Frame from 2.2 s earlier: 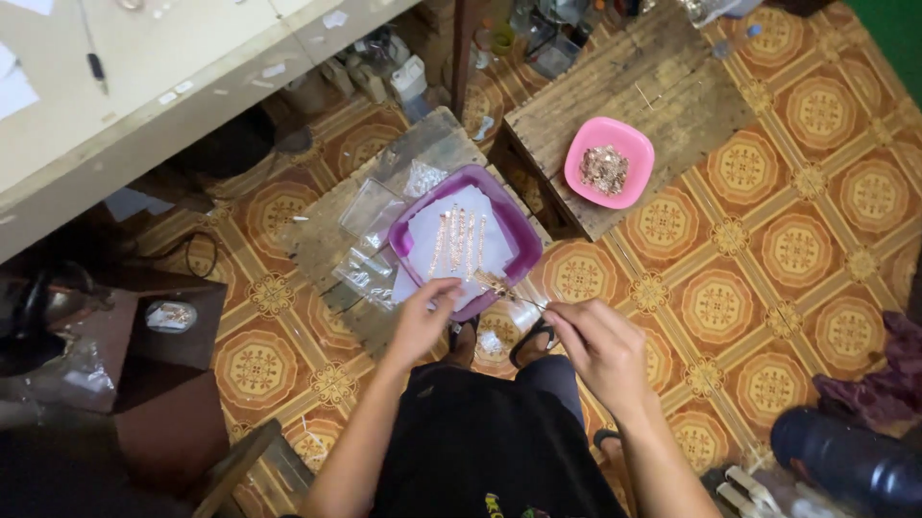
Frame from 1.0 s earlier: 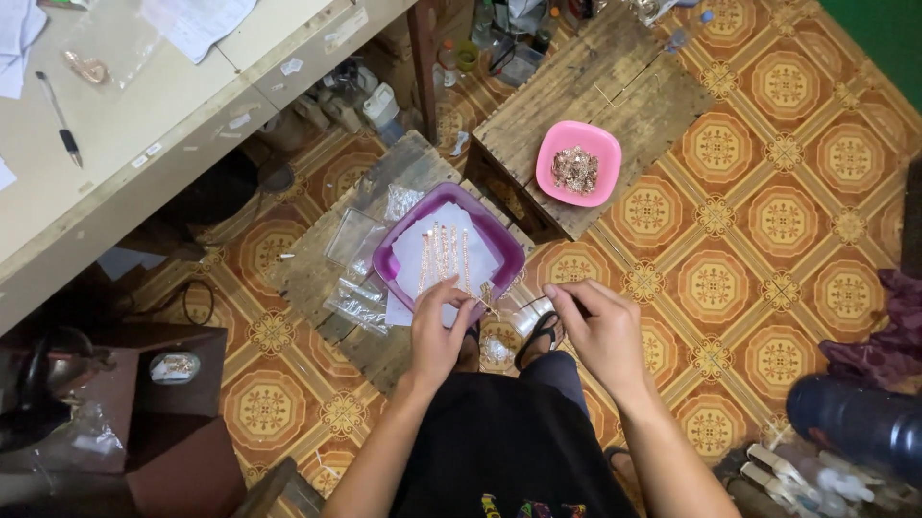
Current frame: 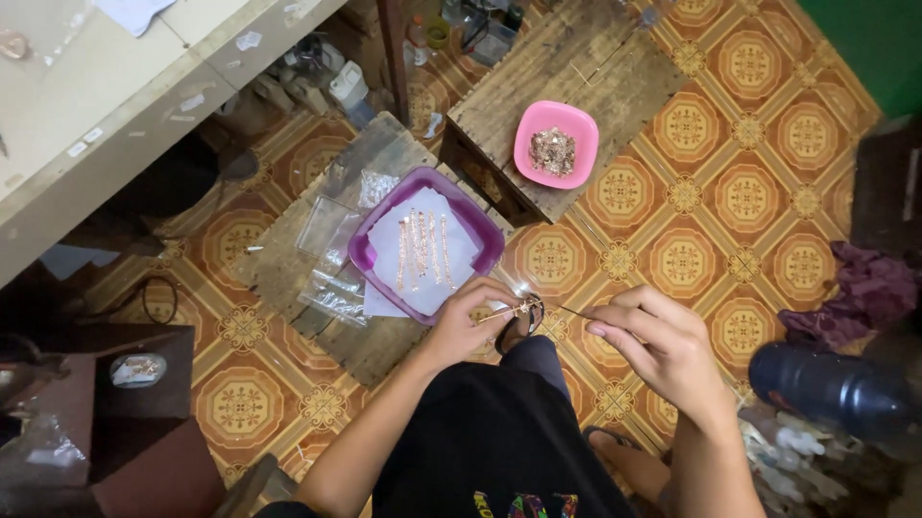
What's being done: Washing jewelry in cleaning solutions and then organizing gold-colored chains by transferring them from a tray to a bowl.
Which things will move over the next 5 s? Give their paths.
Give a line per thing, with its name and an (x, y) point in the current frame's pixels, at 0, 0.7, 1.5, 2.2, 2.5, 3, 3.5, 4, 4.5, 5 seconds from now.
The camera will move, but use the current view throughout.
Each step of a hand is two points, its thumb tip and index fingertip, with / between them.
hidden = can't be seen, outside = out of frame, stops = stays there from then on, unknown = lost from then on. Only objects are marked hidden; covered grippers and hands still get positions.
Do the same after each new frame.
thin bent wire hook: (545, 305) (511, 267) (532, 321) (537, 324) (533, 316) (510, 322) (544, 327) (556, 343) (559, 335) (554, 327)
gold chain bracelet: (493, 311) (449, 275) (393, 225) (392, 231) (393, 240) stops
gold chain bracelet: hidden (507, 253) (533, 313) (534, 317) (528, 321) (515, 330) (525, 336) (535, 358) (502, 305) (501, 306)
left hand: (513, 318)/(517, 304) (442, 284)/(454, 271) (398, 236)/(403, 229) (391, 276)/(389, 280) (433, 292)/(437, 285) (494, 316)/(496, 316) (517, 334)/(528, 312) (521, 341)/(518, 328) (502, 303)/(495, 295) (503, 305)/(496, 291)
right hand: (591, 326)/(582, 319) (531, 283)/(531, 280) (559, 328)/(559, 321) (563, 335)/(564, 327) (551, 329)/(552, 323) (538, 333)/(540, 325) (574, 336)/(570, 325) (610, 340)/(598, 334) (598, 340)/(593, 329) (602, 335)/(599, 334)

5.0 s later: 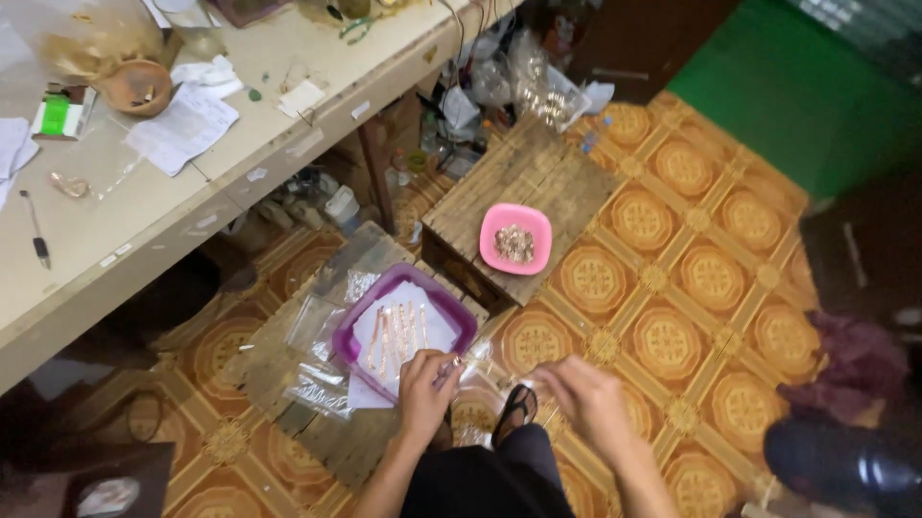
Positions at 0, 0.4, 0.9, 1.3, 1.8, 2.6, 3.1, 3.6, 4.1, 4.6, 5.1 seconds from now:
thin bent wire hook: (497, 377) (518, 367) (509, 352) (508, 382) (521, 407) (466, 381) (456, 391) (475, 380) (502, 420) (496, 424) (519, 382)
gold chain bracelet: (455, 366) (481, 367) (443, 374) (415, 342) (419, 331) stops
gold chain bracelet: hidden hidden (508, 342) (504, 388) (526, 408) (461, 385) (445, 395) (444, 387) (467, 397) (476, 406) (488, 392)
left hand: (463, 370)/(456, 359) (486, 372)/(494, 355) (456, 375)/(465, 359) (412, 341)/(418, 336) (407, 309)/(413, 304) (465, 395)/(469, 387) (452, 396)/(455, 393) (458, 388)/(452, 388) (457, 399)/(458, 395) (469, 404)/(471, 397) (482, 392)/(492, 381)
right hand: (537, 380)/(537, 381) (554, 393)/(549, 380) (532, 380)/(532, 364) (532, 396)/(530, 387) (544, 422)/(544, 413) (486, 390)/(485, 379) (472, 396)/(470, 388) (497, 375)/(495, 370) (533, 365)/(534, 380) (541, 411)/(535, 405) (574, 385)/(567, 371)

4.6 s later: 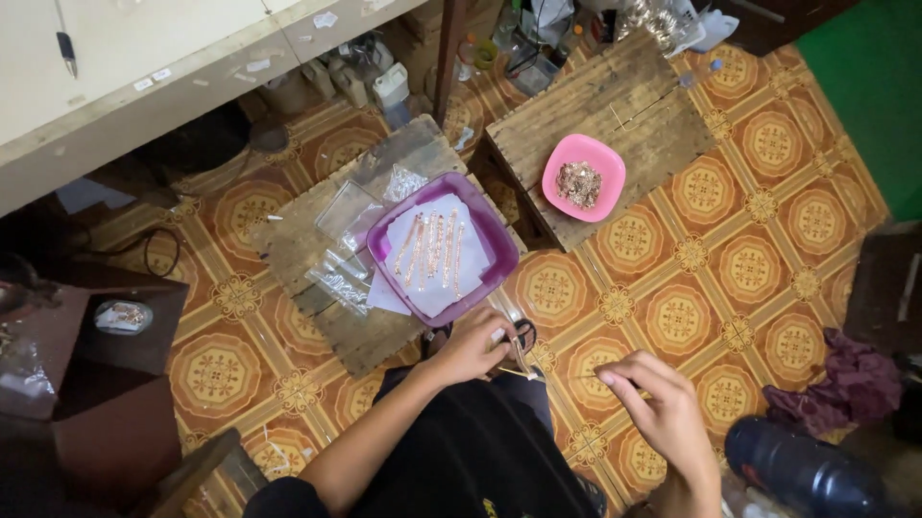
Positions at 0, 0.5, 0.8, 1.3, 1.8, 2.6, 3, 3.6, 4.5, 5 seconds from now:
thin bent wire hook: (540, 377) (587, 349) (535, 327) (551, 389) (563, 412) (580, 421) (656, 439) (702, 343) (809, 120) (830, 84)
gold chain bracelet: (516, 350) (539, 346) (494, 312) (459, 266) (459, 266) (459, 266) hidden hidden hidden hidden
rose-gold link chain: hidden hidden hidden hidden hidden hidden hidden hidden (702, 102) (744, 97)
left hand: (510, 346)/(513, 339) (536, 343)/(548, 334) (502, 307)/(510, 297) (469, 262)/(474, 260) (478, 242)/(483, 240) (463, 279)/(468, 277) (547, 246)/(551, 247) (606, 195)/(605, 193) (687, 102)/(687, 109) (772, 81)/(740, 95)
right hand: (604, 385)/(597, 375) (650, 371)/(647, 354) (547, 348)/(562, 340) (571, 386)/(573, 386) (588, 405)/(588, 408) (609, 415)/(609, 421) (675, 445)/(658, 455) (719, 440)/(701, 453) (844, 87)/(834, 94) (855, 47)/(855, 52)

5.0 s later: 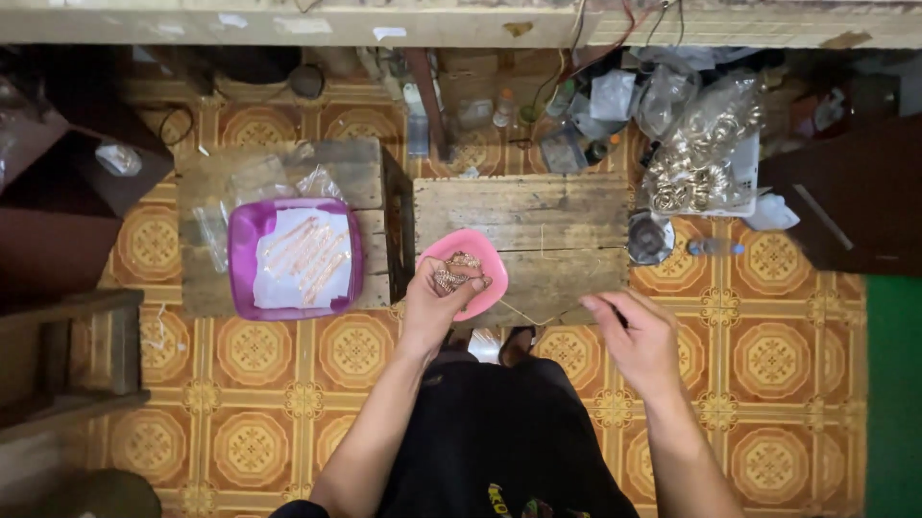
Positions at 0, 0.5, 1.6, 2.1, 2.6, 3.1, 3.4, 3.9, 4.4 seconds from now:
thin bent wire hook: (545, 319) (508, 324) (508, 366) (504, 367) (520, 355) (538, 285) (516, 288) (517, 303) (508, 308)
rose-gold link chain: (452, 279) (435, 291) (470, 347) (465, 339) (497, 347) (513, 277) (493, 277) (488, 302) (482, 303)
left hand: (485, 281)/(455, 275) (458, 301)/(443, 286) (444, 311)/(454, 306) (450, 328)/(457, 329) (478, 346)/(485, 333) (472, 274)/(466, 264) (454, 286)/(456, 281) (445, 285)/(452, 259) (447, 288)/(452, 274)
right hand: (586, 301)/(583, 306) (541, 330)/(536, 330) (579, 329)/(569, 344) (574, 327)/(565, 340) (555, 374)/(551, 360) (571, 305)/(570, 297) (540, 300)/(541, 293) (553, 307)/(550, 300) (538, 305)/(533, 303)

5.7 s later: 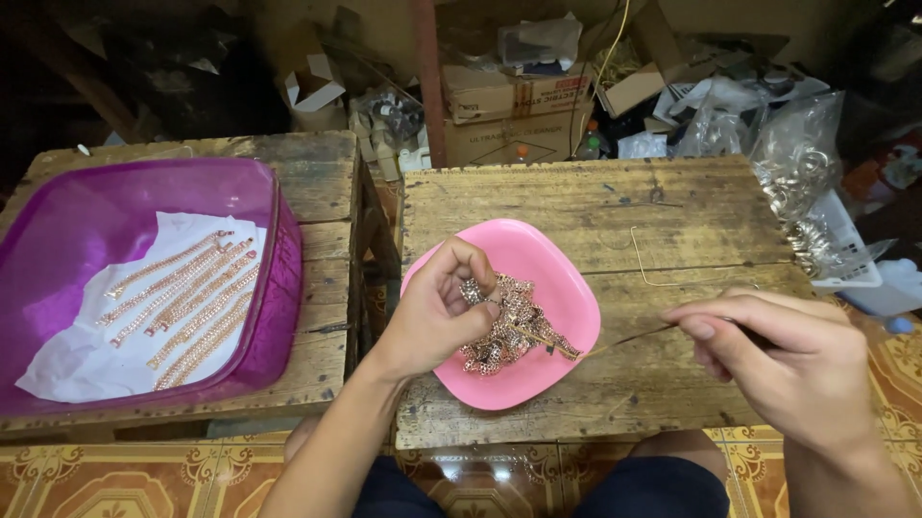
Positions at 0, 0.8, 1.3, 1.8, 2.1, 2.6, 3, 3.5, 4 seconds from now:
thin bent wire hook: (619, 341) (624, 335) (679, 315) (719, 301) (618, 326) (623, 324) (649, 317) (683, 321) (663, 324)
rose-gold link chain: (559, 344) (559, 340) (614, 330) (653, 323) (575, 377) (576, 372) (600, 337) (620, 333) (607, 338)
rose-gold link chain: (475, 294) (482, 295) (570, 270) (543, 284) (504, 307) (527, 341) (558, 329) (589, 322) (576, 327)
left hand: (493, 309)/(483, 284) (499, 308)/(498, 280) (491, 299)/(510, 283) (475, 273)/(490, 268) (483, 291)/(502, 281) (487, 304)/(516, 296) (500, 294)/(513, 277) (506, 321)/(507, 311) (503, 329)/(517, 306)
right hand: (691, 313)/(673, 317) (707, 310)/(691, 310) unknown

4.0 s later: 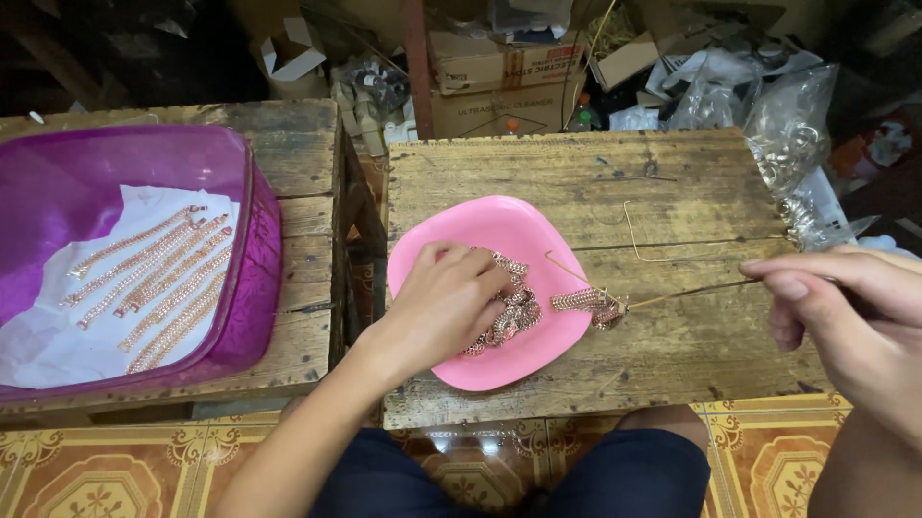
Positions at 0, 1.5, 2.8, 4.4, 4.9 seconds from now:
thin bent wire hook: (666, 296) (631, 280) hidden (649, 252) (737, 211)
rose-gold link chain: (608, 311) (582, 288) hidden (593, 273) (631, 227)
rose-gold link chain: (576, 301) (567, 289) hidden (582, 277) (616, 233)
rose-gold link chain: (509, 269) (496, 270) (547, 246) (498, 251) (535, 220)
left hand: (500, 304)/(515, 281) (504, 251)/(516, 244) (508, 283)/(523, 266) (518, 258)/(504, 225) (501, 271)/(523, 261)
right hand: (780, 268)/(751, 264) (705, 304)/(697, 278) unknown

